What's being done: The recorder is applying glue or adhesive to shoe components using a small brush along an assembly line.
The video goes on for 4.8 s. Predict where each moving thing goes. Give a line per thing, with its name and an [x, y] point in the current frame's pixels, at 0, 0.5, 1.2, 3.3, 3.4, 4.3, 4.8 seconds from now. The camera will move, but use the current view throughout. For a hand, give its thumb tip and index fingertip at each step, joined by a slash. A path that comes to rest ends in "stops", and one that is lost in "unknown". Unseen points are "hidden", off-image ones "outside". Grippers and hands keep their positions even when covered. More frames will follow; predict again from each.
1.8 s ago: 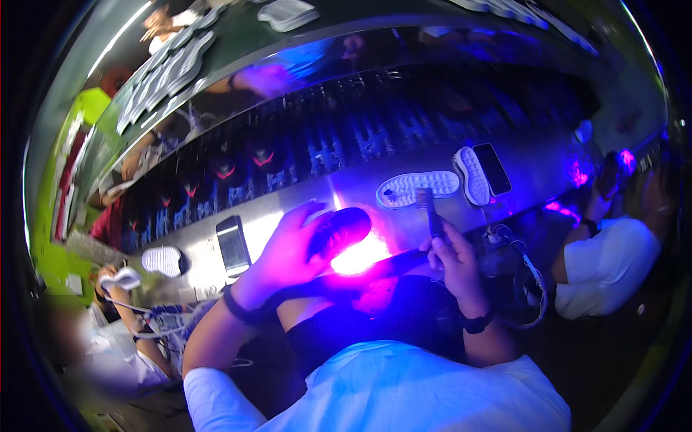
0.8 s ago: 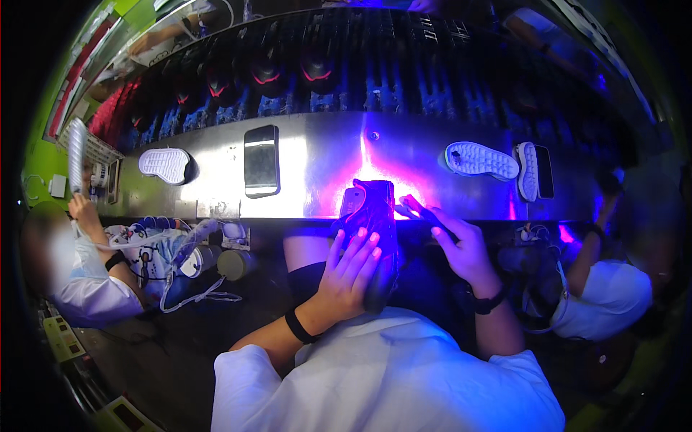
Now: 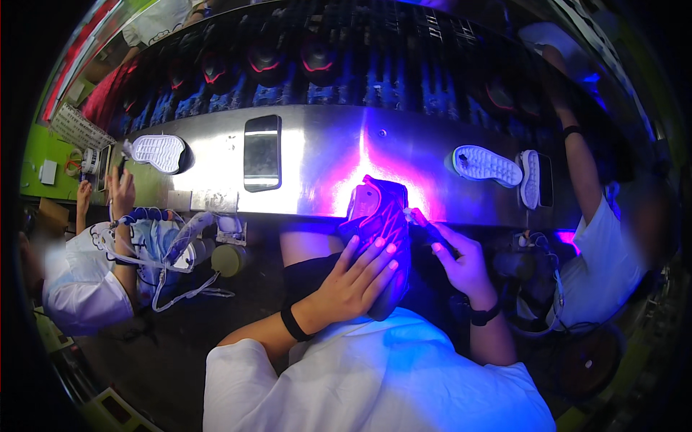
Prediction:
small glue brush: [428, 229] [435, 248] [462, 264] [488, 199] [488, 202] [473, 228] [483, 242]
black shoe upper with red trim: [379, 240] [385, 234] [411, 230] [449, 218] [450, 219] [447, 216] [437, 215]
left hand: [379, 284]/[392, 260] [389, 282]/[402, 254] [423, 271]/[434, 228] [446, 268]/[452, 198] [448, 269]/[454, 199] [452, 223]/[441, 195] [444, 214]/[424, 186]
right hand: [433, 247]/[432, 222] [440, 268]/[436, 244] [464, 290]/[461, 263] [496, 227]/[492, 201] [496, 230]/[492, 205] [480, 251]/[475, 228] [493, 260]/[486, 239]

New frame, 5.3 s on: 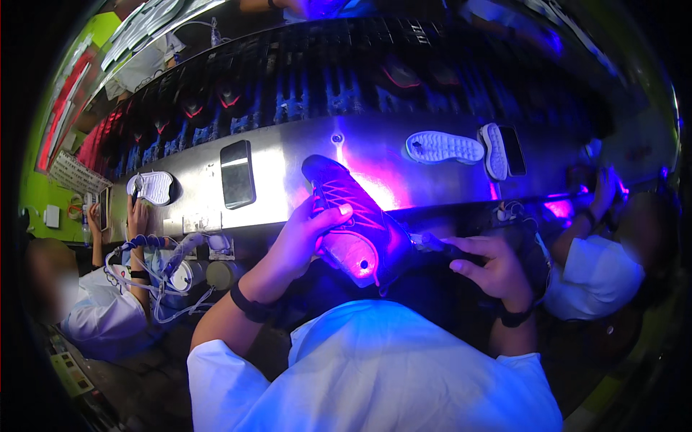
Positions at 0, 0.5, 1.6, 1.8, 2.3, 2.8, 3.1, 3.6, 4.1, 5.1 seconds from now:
small glue brush: [439, 245] [439, 211] [435, 216] [421, 218] [429, 197] [450, 205] [457, 184] [469, 189] [462, 187] [454, 196]
black shoe upper with red trim: [357, 221] [364, 216] [355, 189] [377, 197] [409, 203] [347, 150] [273, 91] [295, 79] stops
black shoe upper with red trim: [401, 73] [401, 73] [401, 73] [401, 73] [401, 73] [401, 73] [401, 73] [401, 73] [330, 41] [492, 106]
left hand: [347, 209]/[347, 194] [329, 197]/[368, 212] [351, 210]/[337, 166] [361, 224]/[346, 170] [384, 238]/[371, 175] [343, 162]/[327, 125] [282, 84]/[263, 86] [381, 90]/[364, 74] [352, 98]/[342, 79] [376, 157]/[391, 110]
right hand: [450, 271]/[442, 242] [463, 233]/[453, 203] [452, 234]/[450, 202] [443, 241]/[439, 209] [445, 223]/[445, 196] [445, 227]/[443, 206] [458, 209]/[458, 188] [470, 210]/[477, 192] [463, 209]/[467, 187] [452, 215]/[456, 194]

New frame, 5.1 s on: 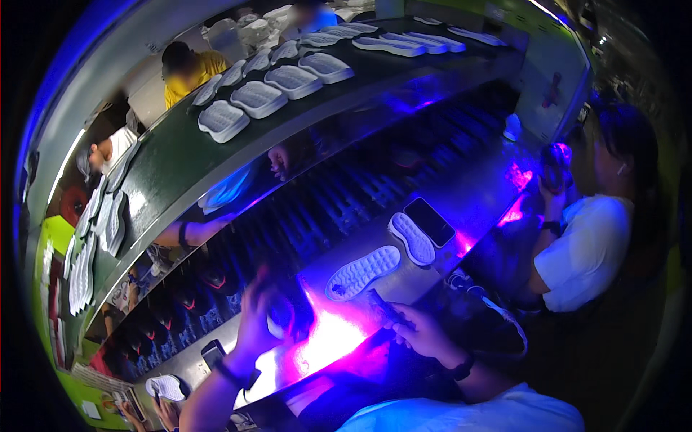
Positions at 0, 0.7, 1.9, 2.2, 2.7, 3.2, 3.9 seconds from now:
small glue brush: [387, 311] [405, 304] [349, 343] [364, 366] [371, 366] [388, 363] [380, 327]
black shoe upper with red trim: [288, 308] [303, 365] [305, 386] [305, 386] [299, 384] [307, 384] [300, 342]
left hand: [294, 326]/[276, 287] [314, 361]/[312, 334] [341, 403]/[330, 387] [337, 403]/[328, 387] [340, 397]/[325, 377] [347, 378]/[320, 358] [345, 338]/[306, 308]
right hand: [395, 329]/[389, 307] [408, 323]/[403, 297] [358, 355]/[349, 339] [373, 376]/[361, 359] [384, 379]/[368, 363] [400, 380]/[385, 363] [392, 342]/[380, 324]

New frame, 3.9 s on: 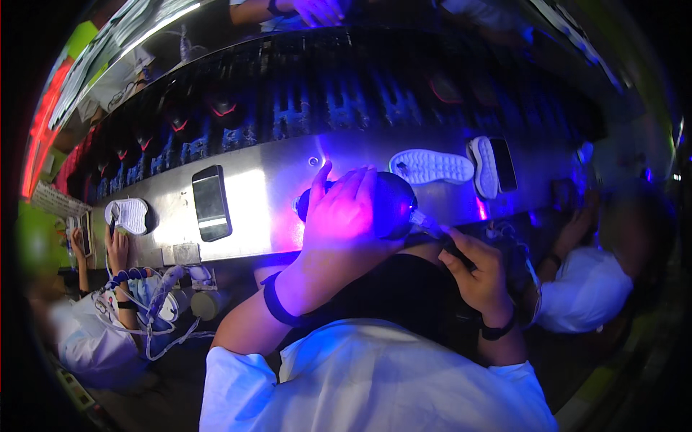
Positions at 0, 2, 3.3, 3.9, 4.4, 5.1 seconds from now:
small glue brush: [439, 234] [420, 230] [451, 230] [443, 219] [421, 212] [424, 196]
black shoe upper with red trim: [362, 205] [382, 256] [374, 242] [380, 235] [370, 245] [395, 210]
left hand: [394, 227]/[374, 167] [391, 268]/[383, 227] [346, 215]/[369, 224] [354, 227]/[403, 238] [357, 222]/[376, 211] [397, 248]/[383, 177]
right hand: [442, 259]/[442, 232] [426, 253]/[423, 225] [472, 249]/[462, 221] [461, 233]/[451, 206] [423, 233]/[418, 211] [439, 225]/[437, 198]

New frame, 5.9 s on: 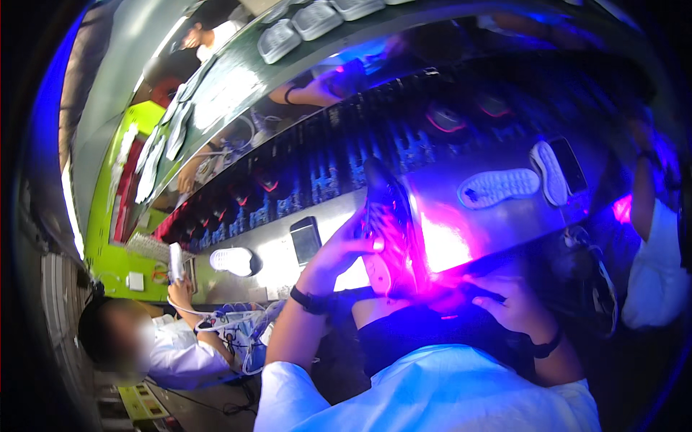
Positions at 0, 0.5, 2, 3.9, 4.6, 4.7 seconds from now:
small glue brush: [474, 289] [507, 232] [543, 295] [512, 222] [538, 245] [540, 244]
black shoe upper with red trim: [391, 232] [339, 148] [315, 158] stops
black shoe upper with red trim: [444, 117] [444, 117] [444, 117] [376, 142] [351, 142] [351, 142]
black shoe upper with red trim: [493, 106] [493, 106] [493, 106] [493, 106] [434, 112] [424, 130]
left hand: [378, 241]/[383, 206] [351, 137]/[343, 137] [398, 236]/[378, 219] [391, 128]/[374, 123] [446, 98]/[438, 108] [434, 105]/[444, 109]
right hand: [477, 302]/[468, 274] [509, 257]/[509, 232] [539, 320]/[549, 295] [516, 243]/[522, 228] [534, 262]/[540, 246] [535, 259]/[542, 245]

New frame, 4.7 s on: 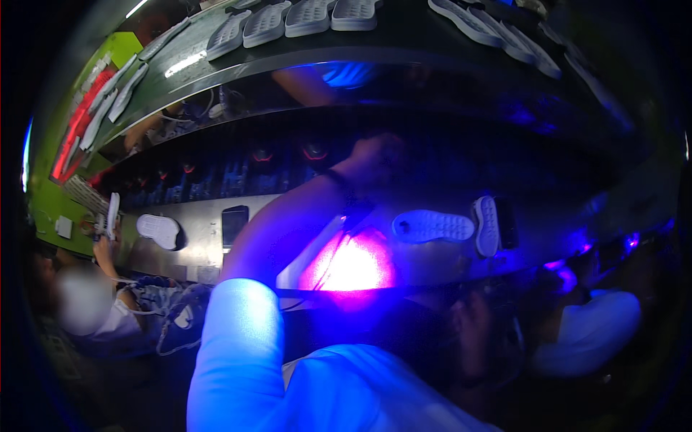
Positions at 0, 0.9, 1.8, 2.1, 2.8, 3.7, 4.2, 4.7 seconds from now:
small glue brush: [463, 292] [472, 295] [377, 275] [381, 288] [392, 316] [420, 331] [436, 284] [410, 252]
black shoe upper with red trim: [387, 151] [322, 274] [324, 305] [327, 304] [327, 303] [358, 299] [366, 256] [348, 236]
left hand: [394, 138]/[401, 145] [347, 287]/[366, 259] [332, 334]/[335, 315] [333, 335]/[337, 315] [346, 332]/[349, 305] [380, 314]/[377, 274] [396, 279]/[383, 227] [344, 267]/[349, 210]
right hand: [457, 305]/[465, 293] [464, 315]/[473, 291] [382, 288]/[383, 272] [383, 304]/[385, 288] [396, 333]/[393, 315] [416, 353]/[416, 332] [441, 304]/[444, 282] [414, 276]/[413, 263]

